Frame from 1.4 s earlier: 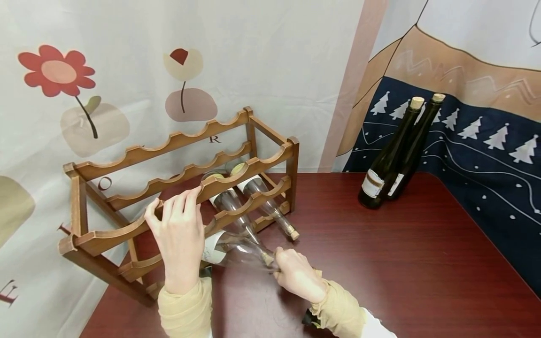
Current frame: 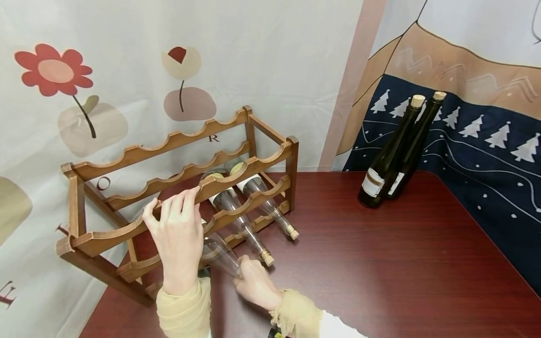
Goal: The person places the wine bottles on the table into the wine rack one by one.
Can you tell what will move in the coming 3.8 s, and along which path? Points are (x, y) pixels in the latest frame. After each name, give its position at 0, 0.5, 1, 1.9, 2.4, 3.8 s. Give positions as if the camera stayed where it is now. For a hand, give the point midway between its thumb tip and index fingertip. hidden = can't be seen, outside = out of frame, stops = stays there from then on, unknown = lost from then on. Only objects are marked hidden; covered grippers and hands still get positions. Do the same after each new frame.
clear glass wine bottle with cork: (217, 252) (212, 248) (209, 244) stops
right hand: (230, 276) (218, 274) (211, 267) (209, 260) (214, 259) (211, 265)

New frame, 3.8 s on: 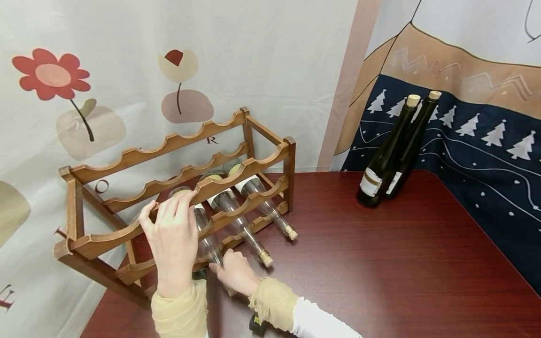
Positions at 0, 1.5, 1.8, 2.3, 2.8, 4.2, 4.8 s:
right hand: (210, 266) (209, 270) (209, 271) (214, 265) (236, 237) (389, 149) (396, 121)

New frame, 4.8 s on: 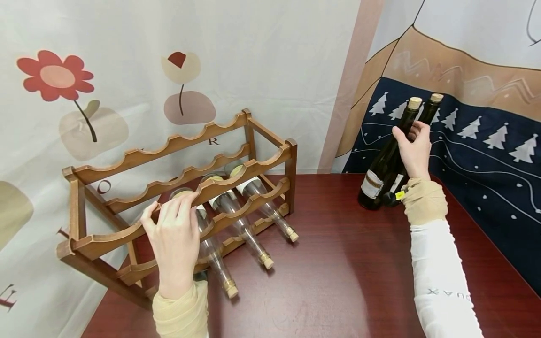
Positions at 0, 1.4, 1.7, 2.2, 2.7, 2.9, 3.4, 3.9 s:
dark green wine bottle with white and gold label: (387, 158) (387, 167) (387, 172) (388, 178) (390, 182) (391, 184) (392, 188) (390, 192)
right hand: (398, 123) (391, 135) (391, 142) (396, 151) (401, 156) (405, 157) (410, 165) (411, 171)

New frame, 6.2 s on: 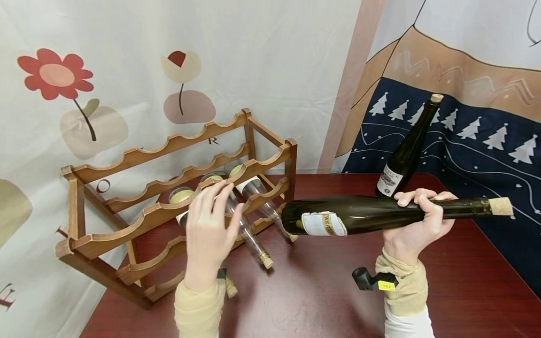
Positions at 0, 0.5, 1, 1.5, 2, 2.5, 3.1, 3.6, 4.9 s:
dark green wine bottle with white and gold label: (374, 213) (359, 217) (351, 221) (347, 222) (346, 222) (341, 223) (335, 222) (321, 213) (307, 211)
left hand: (229, 193) (301, 222) (312, 230) (315, 230) (313, 229) (308, 230) (304, 230) (291, 223) (280, 219)
right hand: (422, 196) (409, 195) (397, 196) (393, 198) (392, 198) (388, 198) (379, 193) (357, 185) (338, 201)

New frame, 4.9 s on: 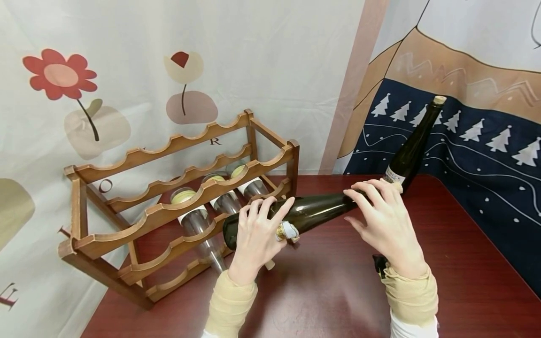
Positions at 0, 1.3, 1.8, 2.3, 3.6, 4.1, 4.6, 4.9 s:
dark green wine bottle with white and gold label: (309, 212) (307, 223) (307, 223) (305, 225) (277, 238) (259, 248) (246, 269) (241, 277)
left hand: (282, 220) (281, 217) (281, 219) (277, 220) (257, 221) (184, 206) (138, 215) (139, 219)
right hand: (340, 203) (343, 227) (344, 231) (341, 230) (315, 243) (305, 257) (299, 276) (293, 285)

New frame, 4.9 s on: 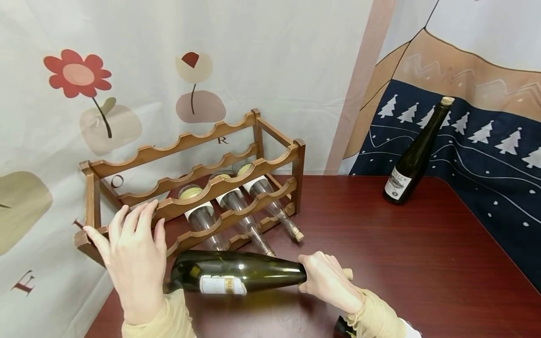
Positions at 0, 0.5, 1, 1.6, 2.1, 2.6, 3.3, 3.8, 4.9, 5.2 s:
dark green wine bottle with white and gold label: (246, 272) (231, 282) (221, 287) (212, 284) (202, 278) (194, 274) (188, 261) (184, 254) (177, 256) (176, 258)
right hand: (297, 282) (281, 297) (265, 312) (246, 319) (228, 315) (211, 311) (195, 295) (189, 282) (180, 287) (182, 294)

